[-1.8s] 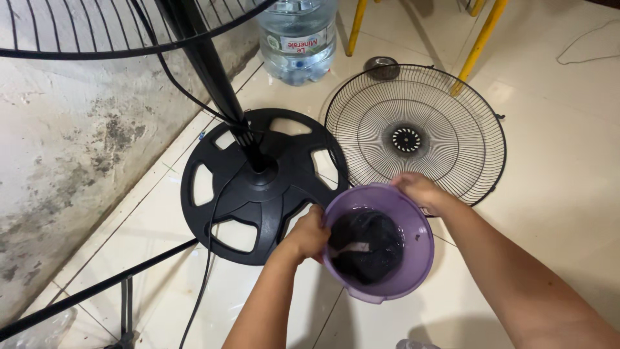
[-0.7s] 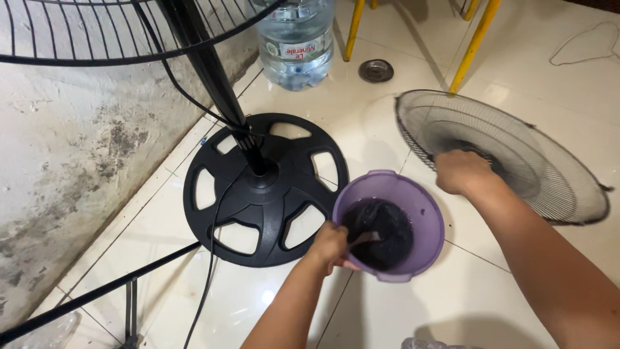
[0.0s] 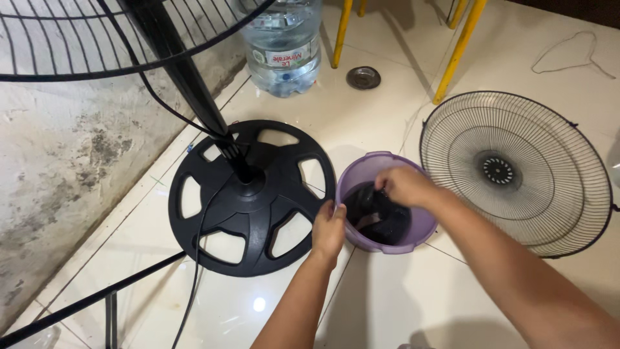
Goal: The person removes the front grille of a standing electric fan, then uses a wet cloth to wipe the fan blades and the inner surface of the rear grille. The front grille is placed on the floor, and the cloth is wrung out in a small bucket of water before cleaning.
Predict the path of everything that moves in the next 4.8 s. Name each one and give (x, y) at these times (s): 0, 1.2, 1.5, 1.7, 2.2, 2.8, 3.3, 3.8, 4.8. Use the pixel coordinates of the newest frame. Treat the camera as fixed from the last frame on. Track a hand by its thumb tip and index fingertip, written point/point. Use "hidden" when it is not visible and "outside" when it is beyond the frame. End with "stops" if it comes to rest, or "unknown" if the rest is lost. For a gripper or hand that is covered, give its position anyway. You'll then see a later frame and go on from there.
dark grey cloth: (378, 210) (388, 213) (382, 205) (382, 206) (379, 208) (387, 192) (380, 197) (376, 193) (374, 193)
left hand: (343, 201)/(333, 197) (369, 188)/(387, 199) (358, 189)/(366, 185) (354, 190)/(361, 186) (347, 194)/(362, 191) (377, 177)/(392, 180) (401, 216)/(397, 199) (403, 216)/(391, 199) (403, 210)/(386, 211)
right hand: (395, 190)/(382, 184) (399, 208)/(386, 199) (383, 200)/(369, 183) (372, 186)/(365, 185) (362, 185)/(357, 188) (378, 179)/(374, 168) (366, 195)/(364, 180) (362, 186)/(373, 183) (373, 180)/(379, 171)

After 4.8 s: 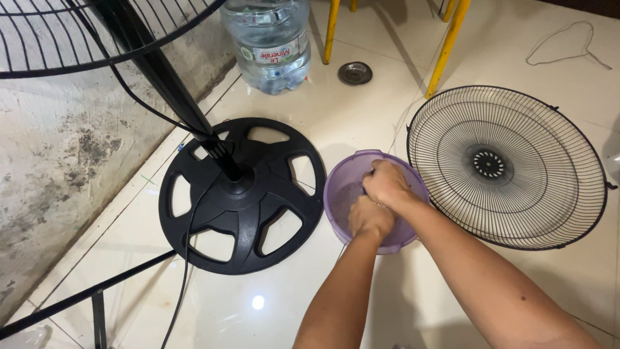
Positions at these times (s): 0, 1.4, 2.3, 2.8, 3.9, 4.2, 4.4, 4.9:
dark grey cloth: (368, 189) (280, 102) (201, 166) (202, 143) hidden hidden hidden hidden
left hand: (397, 205)/(380, 206) (208, 106)/(207, 111) (89, 171)/(208, 126) (140, 48)/(178, 33) outside outside outside outside
right hand: (368, 175)/(373, 165) (359, 59)/(353, 67) outside outside unknown

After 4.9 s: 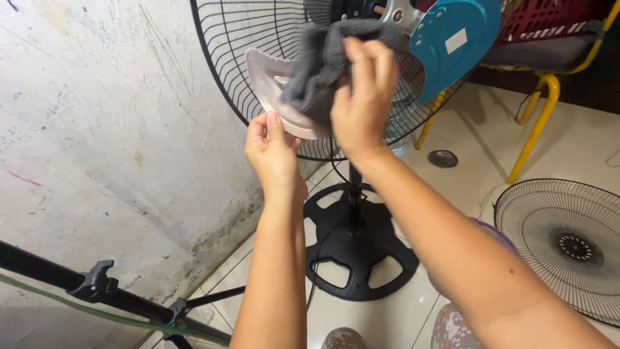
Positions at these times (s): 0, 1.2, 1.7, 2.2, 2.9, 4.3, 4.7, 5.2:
dark grey cloth: (327, 70) (360, 76) (489, 1) (474, 25) (485, 33) outside outside outside
blue and silver three-blade fan rotor: (397, 16) (387, 5) (399, 6) (400, 10) (399, 15) (359, 5) (343, 9) (350, 1)
left hand: (271, 114)/(281, 116) (271, 116)/(245, 113) (404, 56)/(375, 0) (375, 62)/(381, 11) (378, 64)/(379, 14) outside outside outside
right hand: (348, 83)/(347, 42) (380, 87)/(385, 60) (501, 11)/outside (470, 39)/(499, 12) (466, 34)/(512, 18) outside outside outside

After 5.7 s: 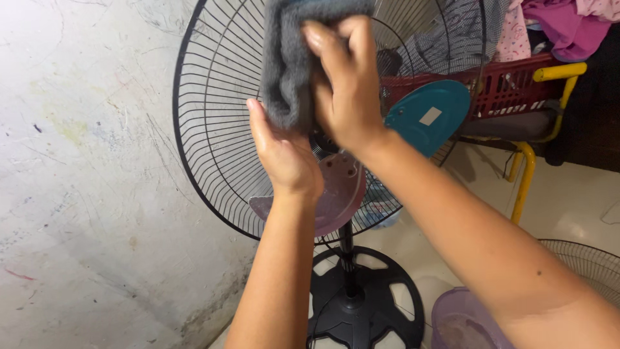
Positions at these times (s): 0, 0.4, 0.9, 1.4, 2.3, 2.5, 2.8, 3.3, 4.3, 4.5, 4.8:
dark grey cloth: (298, 53) (307, 47) (318, 42) (325, 50) (372, 123) (369, 166) (395, 104) (416, 113) (417, 228) (389, 244) (382, 267)
blue and silver three-blade fan rotor: (349, 138) (355, 141) (360, 139) (359, 138) (377, 134) (379, 131) (388, 136) (385, 135) (379, 131) stops
left hand: (249, 108)/(282, 78) (250, 102)/(300, 80) (253, 108)/(304, 85) (247, 108)/(303, 83) (337, 176)/(333, 171) (331, 173)/(333, 173) (343, 177)/(341, 175) (340, 176)/(340, 179) (404, 214)/(389, 199) (368, 207)/(373, 200) (381, 213)/(382, 213)
right hand: (324, 73)/(314, 35) (333, 26)/outside (347, 31)/outside (356, 44)/(360, 11) (384, 139)/(389, 111) (382, 173)/(381, 150) (406, 119)/(419, 94) (422, 127)/(435, 107) (420, 200)/(424, 186) (419, 215)/(418, 196) (403, 236)/(385, 223)

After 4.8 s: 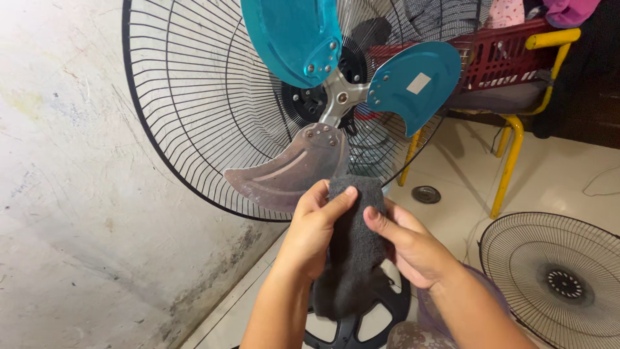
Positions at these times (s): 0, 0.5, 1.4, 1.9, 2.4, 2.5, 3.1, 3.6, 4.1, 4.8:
dark grey cloth: (353, 244) (364, 239) (333, 212) (316, 227) (306, 230) (315, 224) (313, 226) (357, 157) (352, 194) (408, 191)
blue and silver three-blade fan rotor: (342, 98) (342, 98) (345, 104) (347, 107) (350, 107) (348, 102) (360, 101) (342, 98) (338, 106) (351, 104)
left hand: (349, 188)/(351, 189) (348, 224)/(345, 203) (265, 207)/(270, 210) (267, 208)/(271, 213) (266, 207)/(270, 211) (266, 207)/(270, 211) (281, 208)/(284, 213) (264, 202)/(268, 206) (263, 199)/(239, 192) (367, 140)/(321, 107)
right hand: (373, 211)/(357, 199) (358, 211)/(363, 182) (353, 154)/(327, 155) (344, 148)/(306, 155) (342, 151)/(300, 159) (365, 142)/(313, 147) (339, 157)/(312, 160) (376, 131)/(351, 128) (359, 149)/(340, 153) (425, 151)/(411, 140)

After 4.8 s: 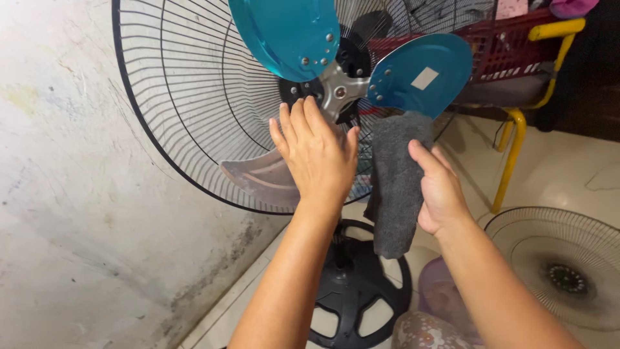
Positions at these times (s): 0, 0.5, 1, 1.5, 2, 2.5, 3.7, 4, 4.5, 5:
dark grey cloth: (397, 182) (430, 36) (489, 24) (458, 101) (437, 145) (432, 168) (410, 90) (410, 79) (414, 110) (422, 111)
blue and silver three-blade fan rotor: (340, 92) (320, 86) (315, 96) (317, 94) (302, 107) (311, 108) (332, 93) (345, 87) (344, 81) (338, 85)
left hand: (355, 130)/(307, 96) (333, 129)/(308, 92) (340, 139)/(307, 95) (332, 137)/(308, 85) (341, 130)/(321, 83) (404, 130)/(390, 88) (414, 131)/(396, 86) (371, 68)/(316, 35) (336, 91)/(338, 22) (333, 102)/(331, 28)
right hand: (415, 141)/(401, 130) (416, 65)/(439, 37) (502, 28)/(534, 5) (468, 69)/(442, 64) (422, 89)/(398, 81) (387, 119)/(371, 131) (426, 54)/(398, 61) (430, 34)/(399, 39) (427, 61)/(399, 63) (436, 57)/(412, 58)

